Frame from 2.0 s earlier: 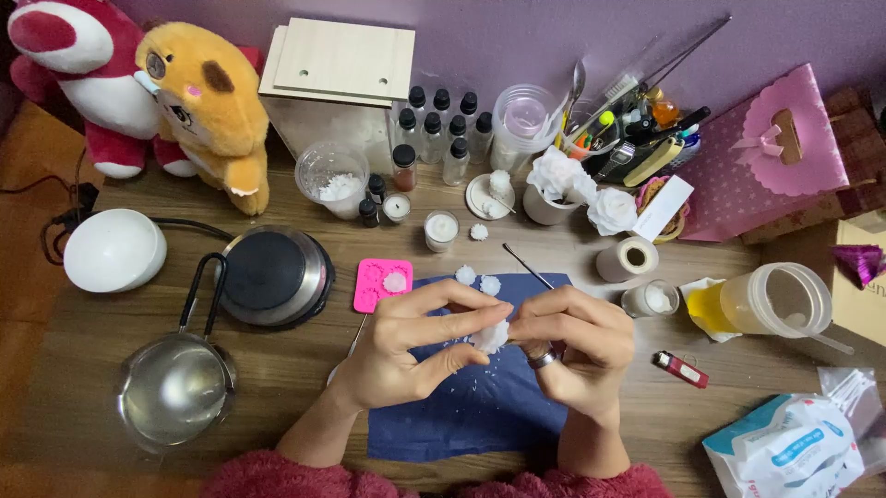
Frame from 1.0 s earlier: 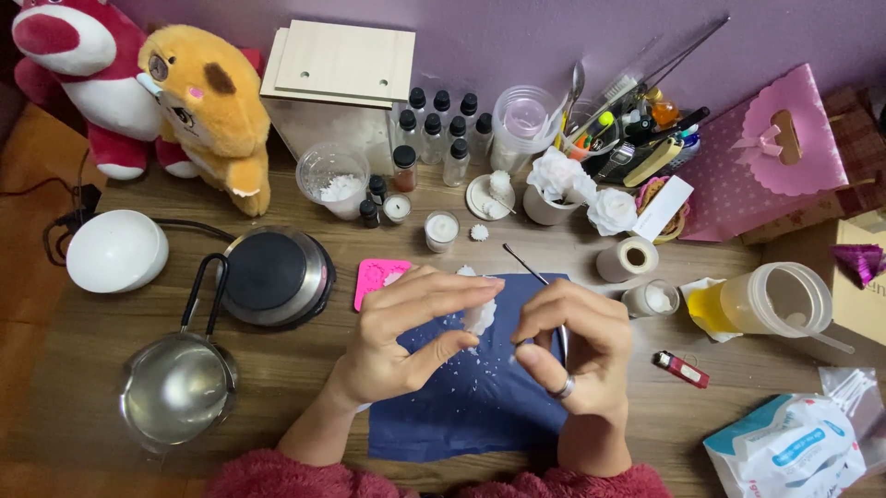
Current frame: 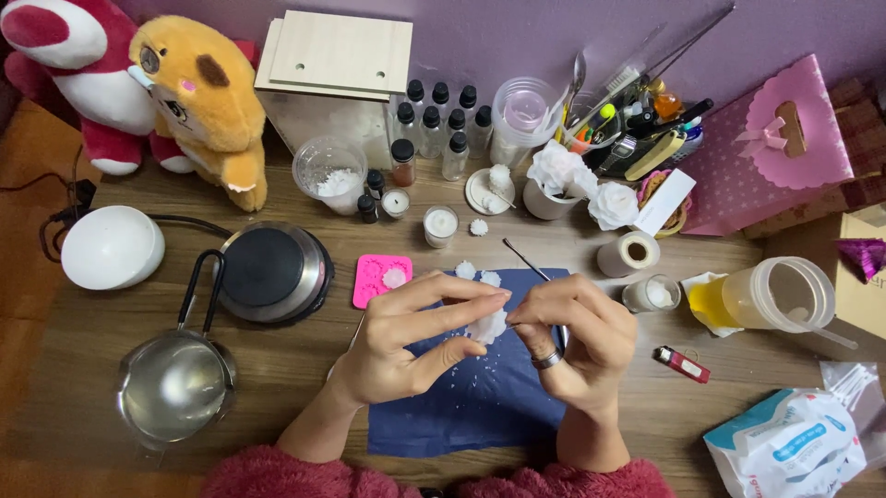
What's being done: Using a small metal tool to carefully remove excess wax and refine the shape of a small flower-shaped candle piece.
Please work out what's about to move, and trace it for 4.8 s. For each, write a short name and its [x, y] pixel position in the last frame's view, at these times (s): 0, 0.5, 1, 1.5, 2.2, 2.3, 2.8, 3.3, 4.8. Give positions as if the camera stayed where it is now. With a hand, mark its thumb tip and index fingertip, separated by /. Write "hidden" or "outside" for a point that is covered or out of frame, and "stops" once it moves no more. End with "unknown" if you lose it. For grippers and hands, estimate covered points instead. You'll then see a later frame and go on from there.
white wax flower: [487, 325] [486, 329] [487, 333] [488, 326] [470, 306] [470, 307] [484, 328] [481, 330] [467, 326]
left hand: [482, 343]/[501, 304] [485, 345]/[499, 309] [484, 348]/[503, 315] [481, 335]/[499, 310] [473, 319]/[474, 290] [474, 322]/[476, 290] [480, 341]/[496, 311] [481, 340]/[496, 329] [479, 341]/[471, 304]
right hand: [525, 319]/[515, 318] [528, 321]/[513, 319] [525, 321]/[507, 332] [512, 329]/[507, 331] [509, 339]/[516, 346] [513, 336]/[509, 324] [530, 319]/[510, 324] [514, 331]/[507, 332] [515, 325]/[512, 291]

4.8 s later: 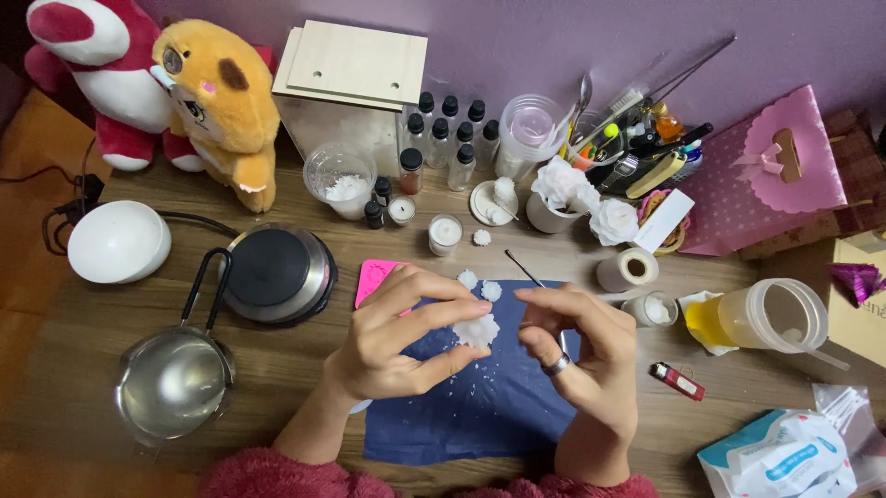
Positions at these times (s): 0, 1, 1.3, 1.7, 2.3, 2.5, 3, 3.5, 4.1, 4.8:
white wax flower: [476, 329] [489, 340] [489, 341] [493, 346] [491, 343] [468, 306] [463, 304] [482, 365] [475, 353] [464, 307]
small flat metal blade: hidden [518, 311] [518, 311] [516, 312] [532, 320] [529, 324] [522, 334] [514, 345] [529, 346] [528, 343]
left hand: [487, 345]/[481, 308] [481, 345]/[491, 319] [487, 347]/[491, 323] [492, 348]/[498, 324] [495, 355]/[493, 324] [475, 320]/[466, 286] [473, 320]/[467, 282] [480, 391]/[491, 345] [486, 378]/[482, 335] [454, 327]/[483, 296]
right hand: [522, 331]/[520, 298] [526, 339]/[514, 338] [527, 345]/[516, 338] [524, 348]/[517, 338] [539, 334]/[539, 342] [528, 331]/[529, 330] [516, 322]/[512, 332] [517, 331]/[530, 284] [532, 337]/[562, 294] [530, 333]/[553, 290]

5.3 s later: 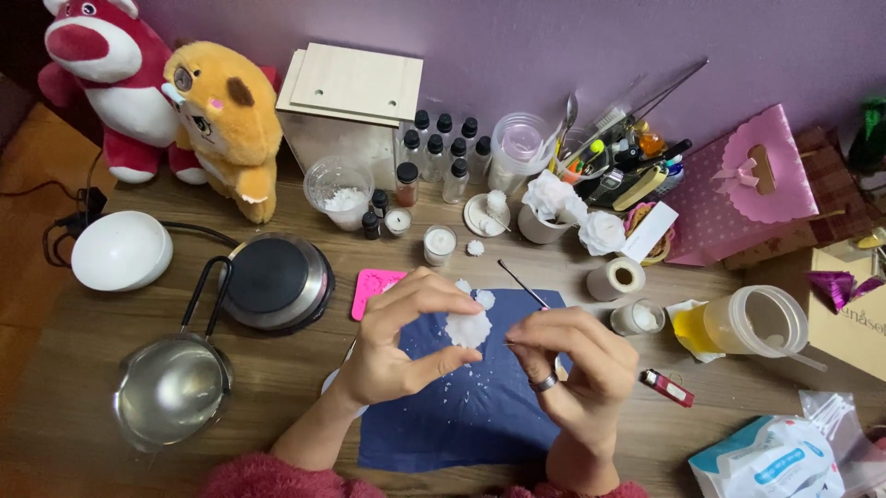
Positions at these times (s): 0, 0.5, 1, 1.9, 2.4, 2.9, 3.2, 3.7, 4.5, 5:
white wax flower: [468, 328] [469, 330] [465, 330] [455, 334] [457, 347] [460, 336] [464, 327] [472, 337] [479, 342] [480, 344]
left hand: [484, 357]/[475, 312] [481, 359]/[480, 310] [476, 360]/[475, 308] [471, 376]/[446, 314] [468, 389]/[454, 327] [472, 373]/[457, 316] [477, 366]/[470, 308] [482, 378]/[481, 317] [486, 390]/[495, 315] [475, 370]/[494, 319]
right hand: [518, 337]/[512, 338] [525, 348]/[508, 347] [514, 335]/[499, 340] [512, 336]/[503, 341] [508, 342]/[513, 345] [522, 327]/[521, 339] [512, 338]/[513, 339] [503, 343]/[502, 345] [530, 355]/[508, 350] [520, 346]/[512, 347]

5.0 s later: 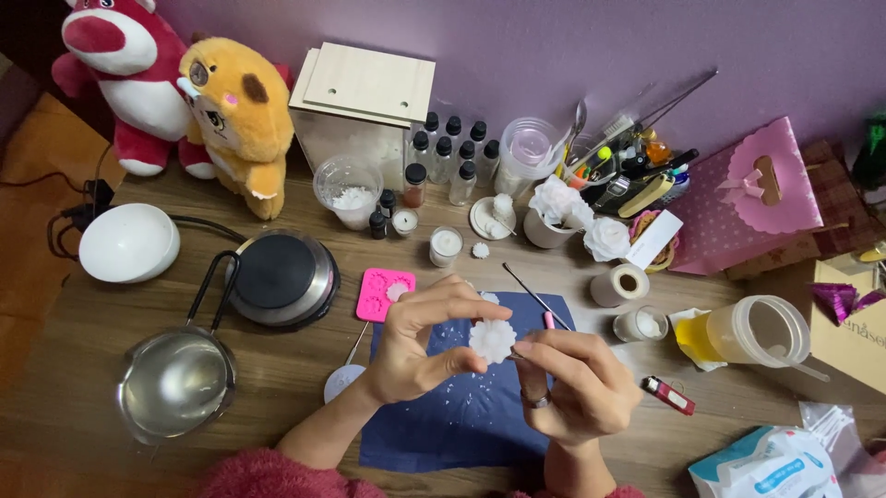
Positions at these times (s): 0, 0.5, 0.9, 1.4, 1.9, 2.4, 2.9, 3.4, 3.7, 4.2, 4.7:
white wax flower: [491, 340] [494, 340] [493, 337] [491, 332] [494, 336] [496, 335] [496, 332] [493, 320] [491, 316] [483, 311] [482, 320]
small flat metal blade: [514, 356] [515, 356] [513, 350] [515, 350] [516, 354] [516, 356] [518, 354] hidden hidden hidden [522, 328]
left hand: [486, 366]/[505, 317] [487, 366]/[508, 317] [486, 361]/[504, 314] [482, 352]/[504, 312] [485, 355]/[506, 316] [488, 351]/[511, 317] [493, 357]/[509, 313] [496, 344]/[503, 299] [492, 342]/[502, 296] [486, 333]/[489, 290] [490, 349]/[474, 301]
right hand: [529, 344]/[522, 345] [529, 347]/[522, 348] [538, 341]/[517, 345] [538, 336]/[517, 341] [544, 347]/[520, 342] [542, 353]/[518, 343] [540, 345]/[520, 338] [540, 323]/[517, 327] [523, 324]/[510, 328] [522, 330]/[513, 328] [527, 337]/[519, 333]

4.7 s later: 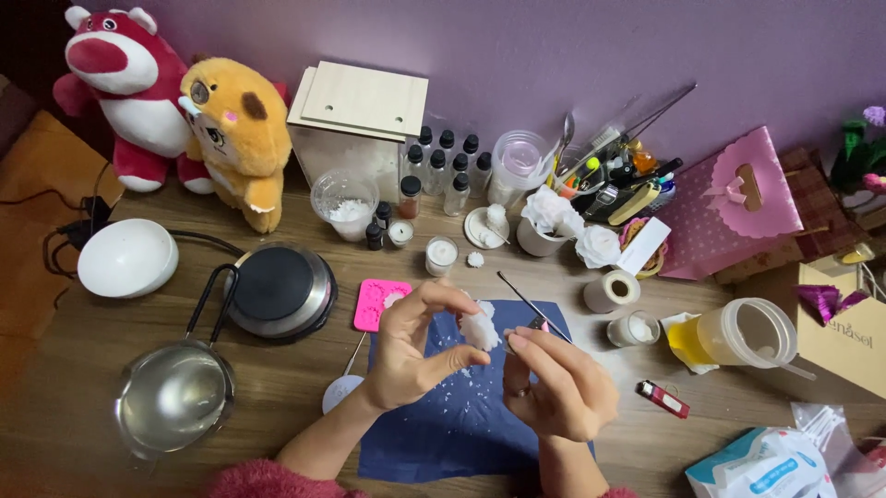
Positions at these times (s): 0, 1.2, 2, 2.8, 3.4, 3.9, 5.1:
small flat metal blade: [518, 336] [530, 341] [530, 342] [536, 346] [533, 345] [531, 337] [516, 331]
left hand: [488, 357]/[471, 311] [491, 355]/[490, 307] [490, 360]/[485, 311] [492, 363]/[487, 314] [492, 365]/[486, 316] [496, 366]/[490, 321] [492, 353]/[496, 313]
right hand: [523, 345]/[515, 341] [516, 353]/[511, 354] [514, 354]/[511, 353] [513, 361]/[515, 361] [511, 361]/[513, 360] [515, 358]/[515, 358] [525, 338]/[508, 336]

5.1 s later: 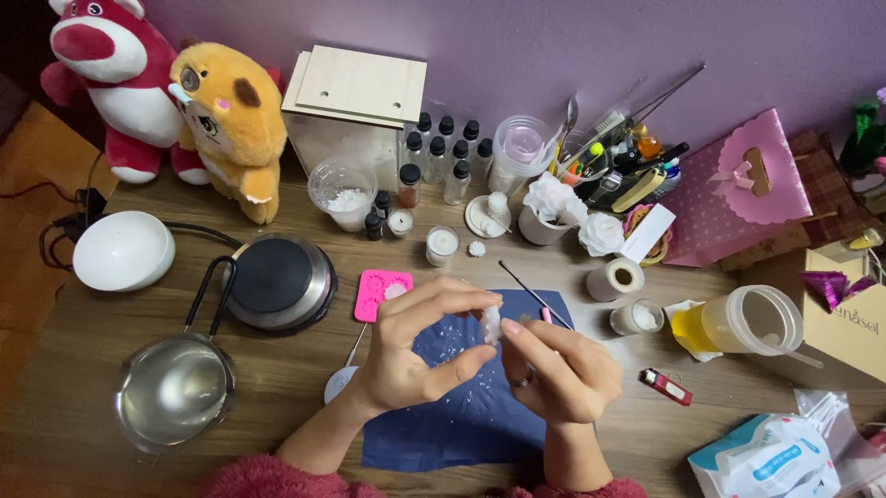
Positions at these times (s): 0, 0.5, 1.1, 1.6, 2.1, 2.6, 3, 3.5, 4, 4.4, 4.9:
white wax flower: [490, 324] [473, 319] [481, 320] [484, 328] [483, 323] [483, 324] [474, 310] [479, 314] [483, 318] [481, 312] [486, 321]
small flat metal blade: [518, 322] [514, 332] [509, 343] [513, 341] [508, 338] [505, 340] [502, 340] [497, 340] [498, 342] [495, 335] [517, 325]
left hand: [493, 345]/[498, 304] [479, 350]/[480, 295] [487, 344]/[484, 308] [492, 352]/[489, 310] [490, 346]/[489, 306] [490, 343]/[491, 307] [481, 332]/[477, 293] [486, 335]/[488, 290] [488, 335]/[493, 294] [485, 330]/[489, 290] [495, 343]/[492, 300]
right hand: [527, 329]/[510, 327] [540, 334]/[517, 327] [524, 321]/[511, 334] [533, 325]/[515, 332] [528, 327]/[509, 328] [529, 346]/[504, 333] [545, 340]/[534, 335] [509, 336]/[505, 339] [513, 336]/[506, 339] [500, 335]/[501, 336] [511, 336]/[513, 334]

